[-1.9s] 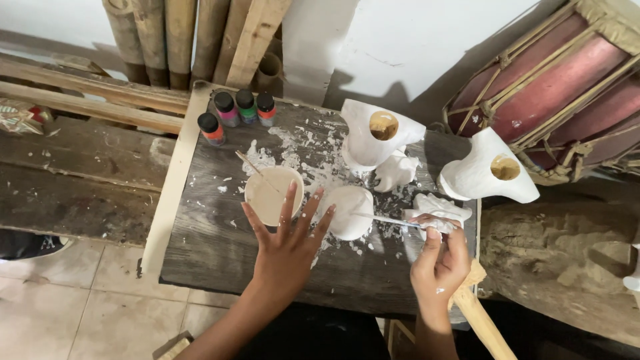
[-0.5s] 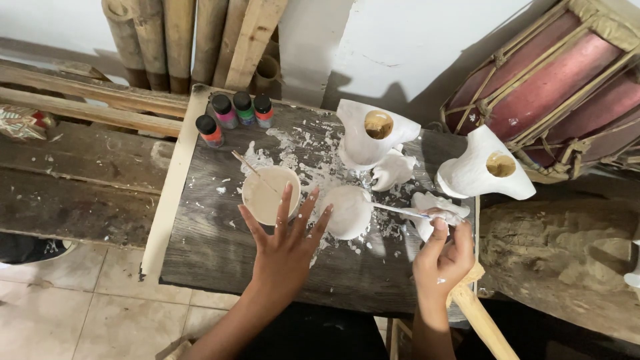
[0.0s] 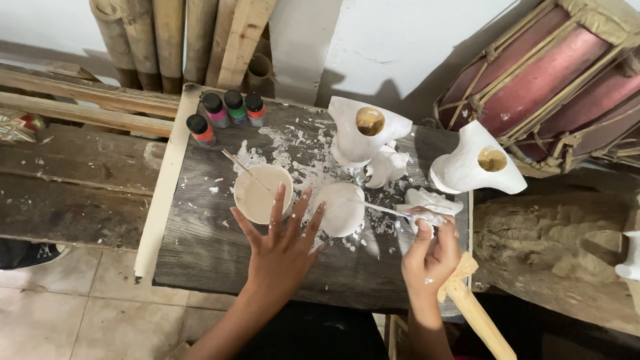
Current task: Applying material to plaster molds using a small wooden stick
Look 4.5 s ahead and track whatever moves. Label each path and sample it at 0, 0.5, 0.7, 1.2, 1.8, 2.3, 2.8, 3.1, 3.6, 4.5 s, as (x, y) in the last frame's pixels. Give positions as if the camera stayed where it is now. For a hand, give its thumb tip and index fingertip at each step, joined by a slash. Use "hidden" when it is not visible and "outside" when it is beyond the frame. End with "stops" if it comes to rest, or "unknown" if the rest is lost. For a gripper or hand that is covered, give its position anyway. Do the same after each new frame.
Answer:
thin paintbrush coated in white: (400, 213) (380, 227) (378, 233) (398, 227) (399, 207) (407, 209) (444, 223) (454, 230) (469, 241) (449, 248)
round-topped white-coated piece: (340, 209) (340, 209) (340, 209) (340, 209) (340, 209) (343, 210) (345, 208) (347, 207) (347, 198) (321, 161)
left hand: (323, 245)/(325, 204) (321, 249)/(325, 205) (322, 253)/(324, 207) (336, 247)/(326, 207) (345, 244)/(318, 201) (348, 239)/(313, 200) (345, 242)/(320, 199) (334, 241)/(325, 183) (330, 232)/(347, 165) (290, 176)/(331, 138)
right hand: (425, 222)/(419, 227) (404, 235)/(392, 231) (405, 240)/(397, 234) (420, 233)/(411, 229) (430, 216)/(420, 211) (434, 215)/(431, 235) (480, 234)/(469, 235) (495, 243)/(480, 245) (509, 255)/(492, 255) (486, 265)/(473, 266)

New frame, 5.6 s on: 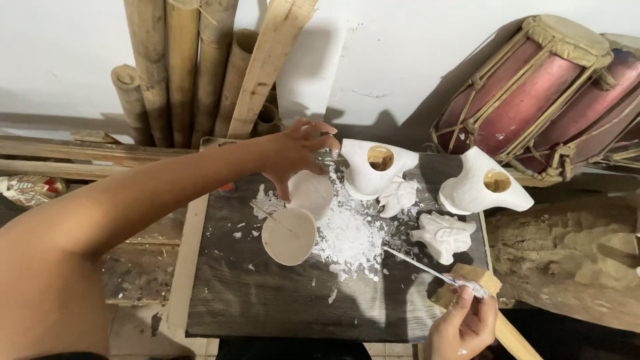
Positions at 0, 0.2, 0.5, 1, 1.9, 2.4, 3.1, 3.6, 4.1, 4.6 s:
thin paintbrush coated in white: (434, 272) (431, 270) (427, 265) (406, 237) (346, 180) (343, 177) (343, 179) (345, 186) (341, 184) (339, 184)
left hand: (283, 203)/(325, 178) (283, 203)/(329, 175) (277, 197)/(318, 168) (278, 194)/(316, 154) (275, 212)/(271, 188) (282, 223)/(280, 204) (285, 228)/(287, 211) (288, 231)/(287, 214) stops
right hand: (472, 288)/(462, 291) (467, 284)/(459, 287) (462, 278)/(454, 282) (434, 248)/(428, 243) (364, 191)/(354, 183) (365, 189)/(359, 184) (368, 189)/(358, 180) (368, 194)/(363, 192) (361, 187)/(346, 185) (363, 189)/(351, 188)

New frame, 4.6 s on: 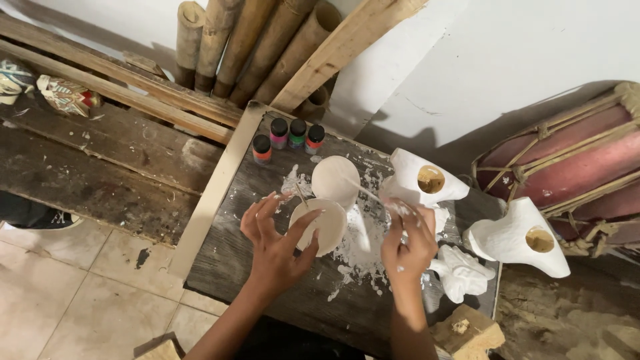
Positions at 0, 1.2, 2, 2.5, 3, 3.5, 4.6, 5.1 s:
thin paintbrush coated in white: (377, 197) (379, 219) (407, 277) (431, 280) (456, 294) (517, 313) outside outside
white-coated wooden torso piece: (517, 239) (517, 239) (517, 239) (517, 239) (517, 239) (517, 239) (529, 264) (522, 254)
left hand: (315, 228)/(317, 213) (314, 229)/(320, 215) (340, 277)/(355, 288) (383, 309)/(391, 303) (396, 299)/(395, 291) (456, 282)/(465, 267) (635, 318)/(525, 278) (613, 297)/(522, 262)
right hand: (400, 210)/(388, 205) (395, 228)/(387, 229) (428, 308)/(422, 306) (455, 312)/(447, 302) (481, 318)/(474, 319) (538, 341)/(528, 339) outside outside

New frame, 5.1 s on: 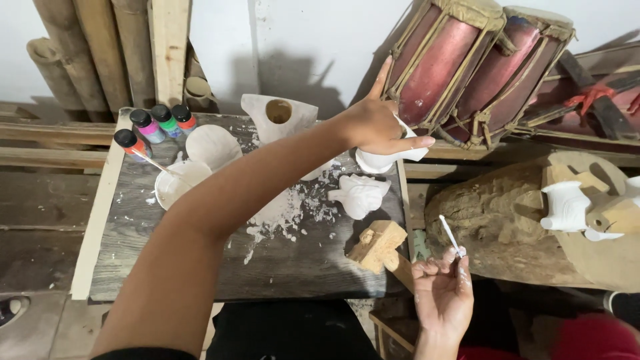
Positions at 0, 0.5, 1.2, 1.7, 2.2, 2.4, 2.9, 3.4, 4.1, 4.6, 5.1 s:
thin paintbrush coated in white: (451, 236) (455, 242) (437, 221) (414, 213) (405, 214) (402, 213) (383, 211) (295, 197) (181, 186) (181, 190) (253, 205)
white-coated wooden torso piece: (388, 150) (388, 146) (343, 142) (286, 172) (282, 169) (280, 172) (276, 181) stops
left hand: (432, 143)/(380, 153) (426, 135)/(375, 146) (368, 164)/(298, 170) (310, 176)/(265, 196) (300, 172)/(260, 194) (300, 174)/(256, 195) (228, 165)/(247, 162) (143, 147)/(155, 139) (128, 163)/(150, 149) (133, 173)/(155, 168) (135, 187)/(158, 176)
right hand: (464, 258)/(462, 250) (469, 265)/(464, 255) (450, 238)/(443, 238) (428, 223)/(421, 227) (420, 218)/(410, 228) (417, 217)/(408, 226) (402, 215)/(398, 213) (316, 200)/(309, 193) (189, 201)/(179, 194) (200, 210)/(181, 190) (276, 220)/(272, 214)

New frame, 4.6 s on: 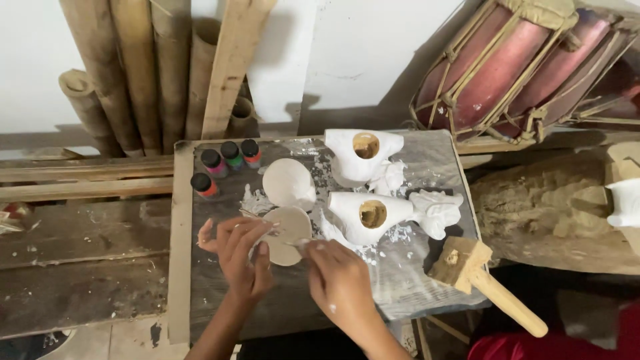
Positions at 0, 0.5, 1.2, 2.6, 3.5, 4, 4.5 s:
thin paintbrush coated in white: (298, 245) (370, 252) (419, 260) (405, 271) (422, 258) (400, 265) (449, 270)
left hand: (263, 240)/(276, 229) (264, 253)/(282, 238) (292, 264)/(300, 253) (301, 268)/(310, 260) (319, 270)/(321, 257) (319, 274)/(330, 261) (402, 238)/(367, 223)
right hand: (319, 262)/(300, 246) (401, 268)/(391, 260) (450, 271)/(438, 264) (434, 287)/(425, 278) (446, 270)/(435, 261) (430, 280)/(419, 272) (492, 293)/(480, 285)

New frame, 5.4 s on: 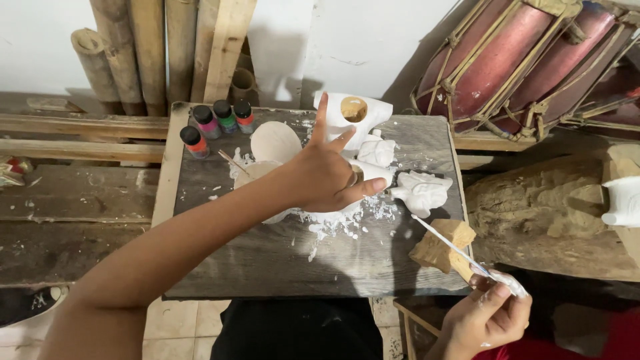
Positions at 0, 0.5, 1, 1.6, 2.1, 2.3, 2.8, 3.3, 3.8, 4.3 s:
thin paintbrush coated in white: (466, 257) (475, 262) (479, 261) (473, 261) (469, 260) (464, 259) (445, 242) (383, 206) (383, 188) (384, 216)
white-coated wooden torso piece: (355, 184) (347, 205) (341, 227) (339, 213) (339, 210) (337, 210) stops
left hand: (382, 189)/(333, 203) (381, 190)/(333, 216) (394, 196)/(347, 221) (391, 177)/(347, 199) (397, 175)/(340, 202) (393, 184)/(339, 204) (386, 154)/(332, 175) (256, 170)/(321, 155) (230, 196)/(281, 168) (234, 197)/(265, 171)
right hand: (509, 286)/(496, 282) (519, 293)/(504, 291) (519, 290)/(508, 288) (514, 291)/(505, 287) (512, 290)/(499, 285) (505, 287)/(495, 282) (486, 267)/(478, 263) (402, 217)/(397, 206) (407, 188)/(395, 193) (419, 215)/(408, 218)

